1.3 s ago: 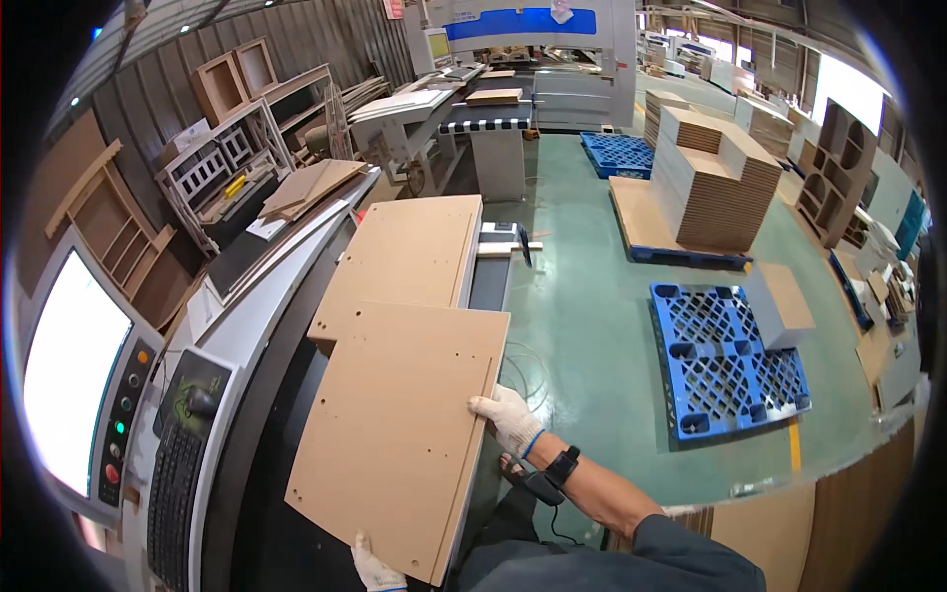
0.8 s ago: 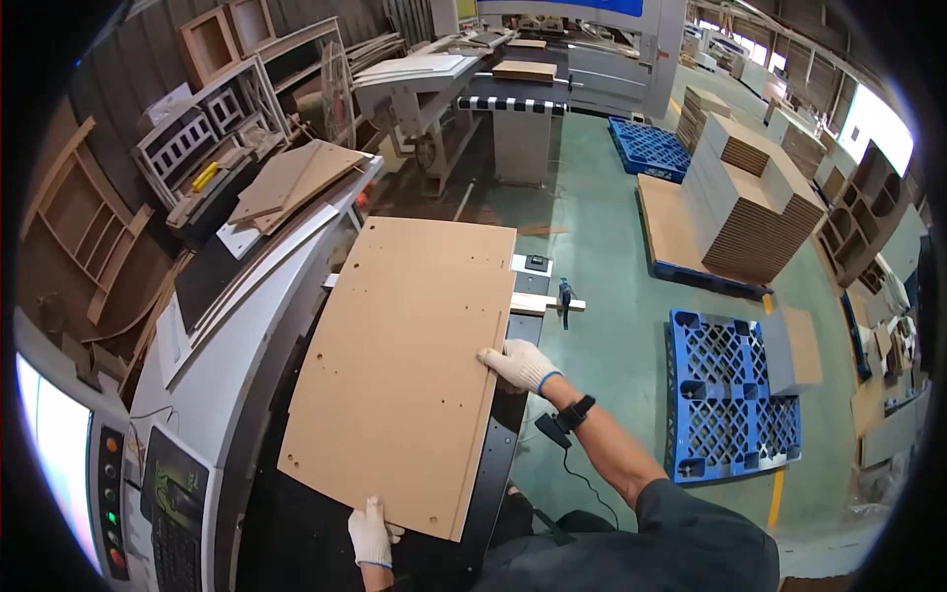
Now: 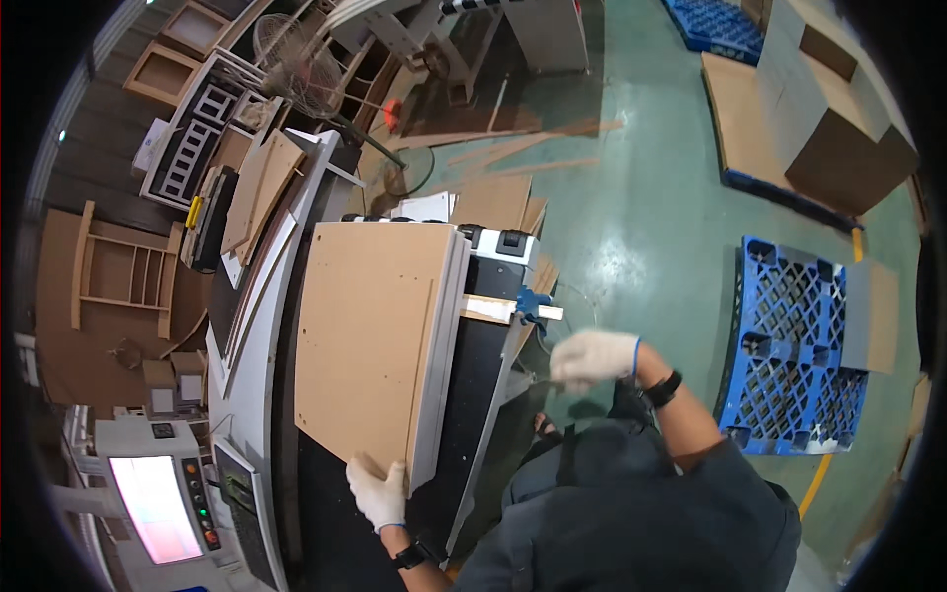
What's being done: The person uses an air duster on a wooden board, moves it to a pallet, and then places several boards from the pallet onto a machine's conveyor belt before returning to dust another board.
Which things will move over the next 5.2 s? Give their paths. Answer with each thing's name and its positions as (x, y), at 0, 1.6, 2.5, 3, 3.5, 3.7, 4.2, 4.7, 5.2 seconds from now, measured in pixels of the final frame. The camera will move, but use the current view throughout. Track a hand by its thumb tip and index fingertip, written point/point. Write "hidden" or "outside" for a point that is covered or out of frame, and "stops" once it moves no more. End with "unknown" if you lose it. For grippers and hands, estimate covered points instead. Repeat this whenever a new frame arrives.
blue air duster gun: (530, 306) (530, 306) (530, 306) (531, 293) (489, 224) (443, 338) (319, 394) (290, 295) (323, 204)
left hand: (397, 461)/(355, 452) (423, 405)/(364, 369) (431, 403)/(371, 368) (435, 393)/(379, 364) (382, 504)/(374, 504) (378, 513)/(394, 488) (390, 473)/(391, 456) (397, 429)/(379, 431) (393, 440)/(375, 437)
right hand: (555, 369)/(561, 376) (481, 270)/(457, 252) (494, 264)/(466, 244) (542, 306)/(530, 293) (510, 225)/(505, 201) (457, 324)/(446, 305) (320, 396)/(315, 380) (277, 304)/(281, 291) (311, 215)/(315, 198)

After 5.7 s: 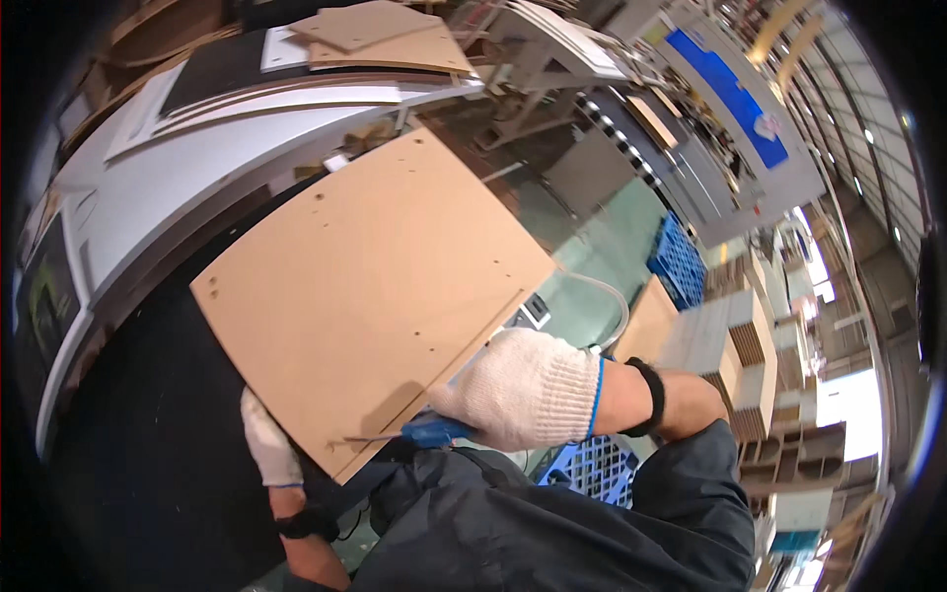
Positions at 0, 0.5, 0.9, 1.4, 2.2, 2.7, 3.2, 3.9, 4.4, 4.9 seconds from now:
drilled wooden board: (370, 289) (370, 289) (370, 289) (370, 289) (369, 295) (345, 312) (281, 392) (243, 423) hidden hidden
stack of drilled wooden boards: (370, 293) (370, 293) (370, 293) (370, 293) (373, 301) (352, 316) (293, 387) (242, 401) (305, 435) (263, 414)
blue air duster gun: (432, 431) (570, 374) (537, 366) stops
left hand: (257, 401)/(253, 375) (238, 381)/(244, 368) (239, 371)/(246, 364) (262, 371)/(246, 359) (223, 328)/(224, 317) (203, 332)/(214, 322) (150, 409)/(163, 388) (107, 495)/(88, 449) outside/(166, 580) (188, 582)/(168, 560)
right hand: (456, 407)/(421, 400) (553, 400)/(541, 383) (527, 384)/(525, 369) (635, 150)/(590, 100) (469, 174)/(453, 191) (467, 177)/(450, 189) (457, 195)/(432, 199) (480, 219)/(447, 206) (551, 292)/(522, 283) (538, 268)/(508, 266)

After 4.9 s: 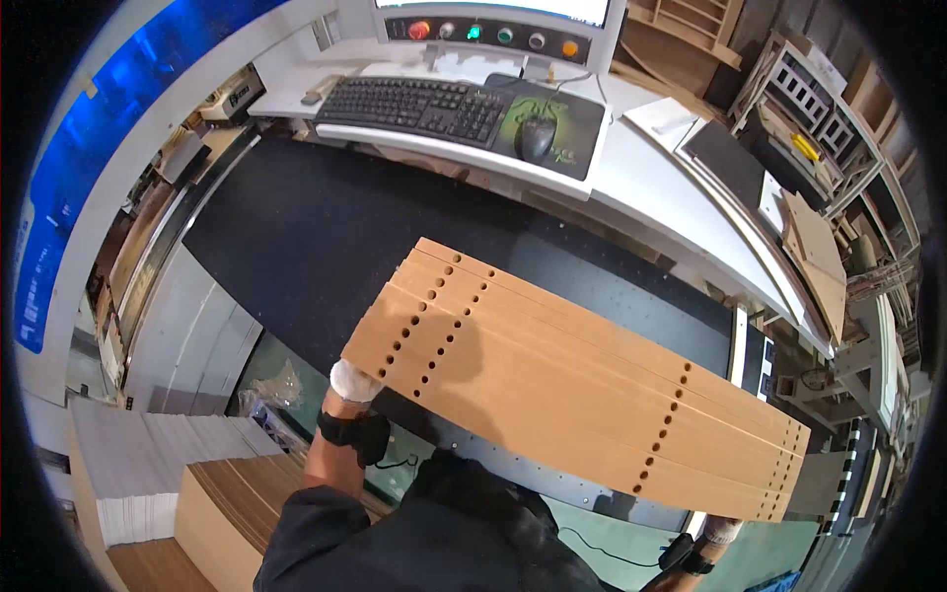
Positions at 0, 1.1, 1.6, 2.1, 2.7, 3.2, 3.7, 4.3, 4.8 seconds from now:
drilled wooden board: hidden (565, 426) hidden hidden hidden (581, 498) outside outside outside
stack of drilled wooden boards: (577, 385) (585, 357) (581, 363) (572, 394) (609, 372) (610, 482) outside outside outside
left hand: (356, 350)/(372, 326) (402, 337)/(386, 302) (328, 327)/(347, 309) (376, 291)/(398, 277) (497, 239)/(522, 239) (652, 336)/(660, 352) (703, 523)/(695, 516) outside outside
right hand: (751, 501)/(738, 482) (751, 475)/(753, 449) (745, 510)/(760, 463) (706, 499)/(721, 455) (700, 470)/(710, 446) outside/(666, 554) outside outside outside

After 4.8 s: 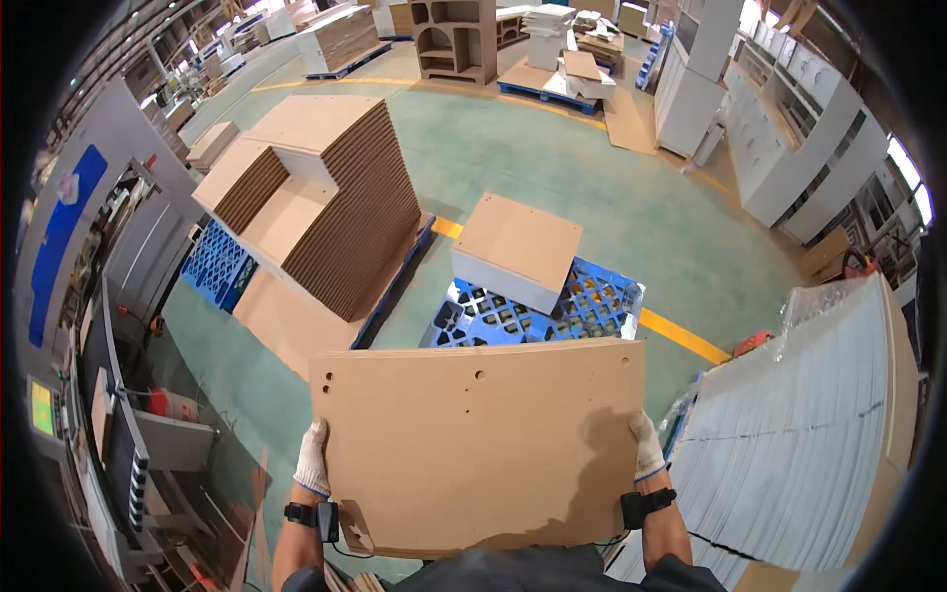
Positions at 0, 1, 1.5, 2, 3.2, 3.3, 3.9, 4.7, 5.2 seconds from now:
drilled wooden board: (476, 448) (492, 228) (524, 222) (513, 197) (513, 234) (513, 234) (514, 239) (512, 243) (514, 233)
stack of drilled wooden boards: (476, 444) (492, 228) (524, 222) (513, 197) (514, 234) (514, 234) (514, 238) (513, 242) (516, 233)
left hand: (315, 417)/(336, 411) (402, 160)/(414, 180) (462, 146)/(468, 164) (465, 159)/(469, 176) (449, 210)/(451, 222) (450, 210)/(452, 222) (451, 211)/(451, 224) (454, 208)/(455, 221) (444, 208)/(446, 223)
right hand: (635, 409)/(619, 391) (625, 277)/(609, 276) (627, 311)/(613, 301) (603, 232)/(598, 252) (591, 254)/(586, 268) (591, 255)/(586, 269) (593, 262)/(585, 276) (594, 277)/(591, 288) (583, 247)/(580, 265)

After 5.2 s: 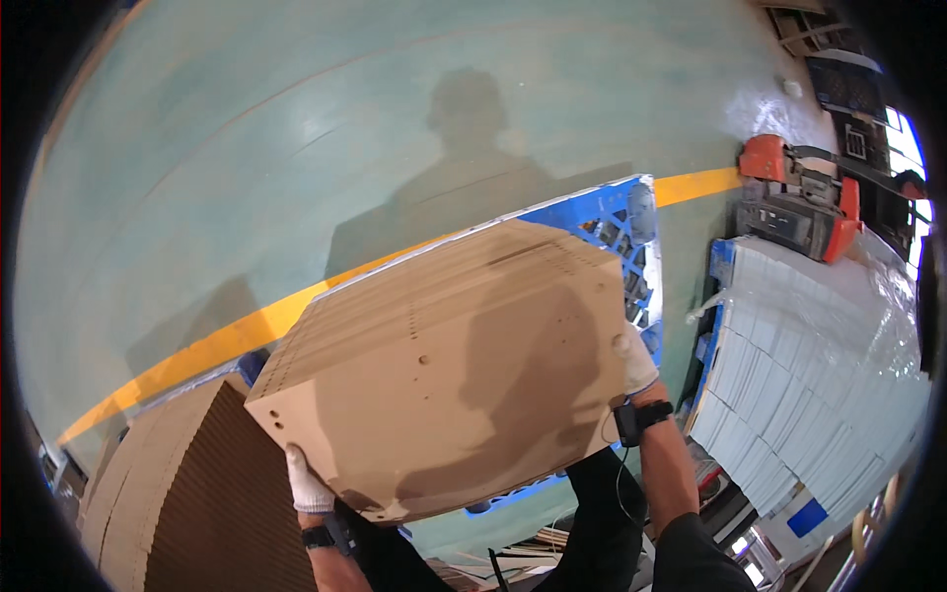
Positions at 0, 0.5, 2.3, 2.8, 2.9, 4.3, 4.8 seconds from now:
left hand: (284, 447)/(302, 422) (283, 441)/(293, 420) (405, 482)/(395, 457) (441, 533)/(434, 529) (444, 531)/(437, 528) (480, 542)/(475, 532) (511, 528)/(500, 521)
right hand: (623, 337)/(594, 305) (624, 337)/(594, 302) (532, 445)/(502, 423) (507, 471)/(486, 459) (501, 489)/(484, 476) (489, 588)/outside (531, 578)/(526, 574)

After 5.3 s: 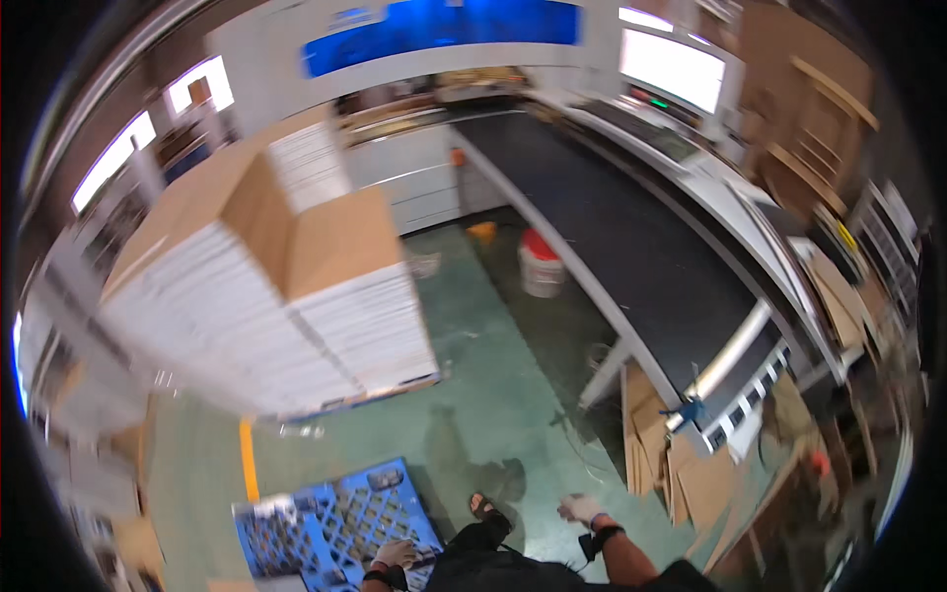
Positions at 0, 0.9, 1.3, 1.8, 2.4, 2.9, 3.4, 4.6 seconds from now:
left hand: (395, 542)/(400, 547) (514, 466)/(510, 462) (607, 527)/(597, 524) (674, 582)/(672, 581) outside unknown
right hand: (556, 497)/(555, 508) outside outside outside outside unknown

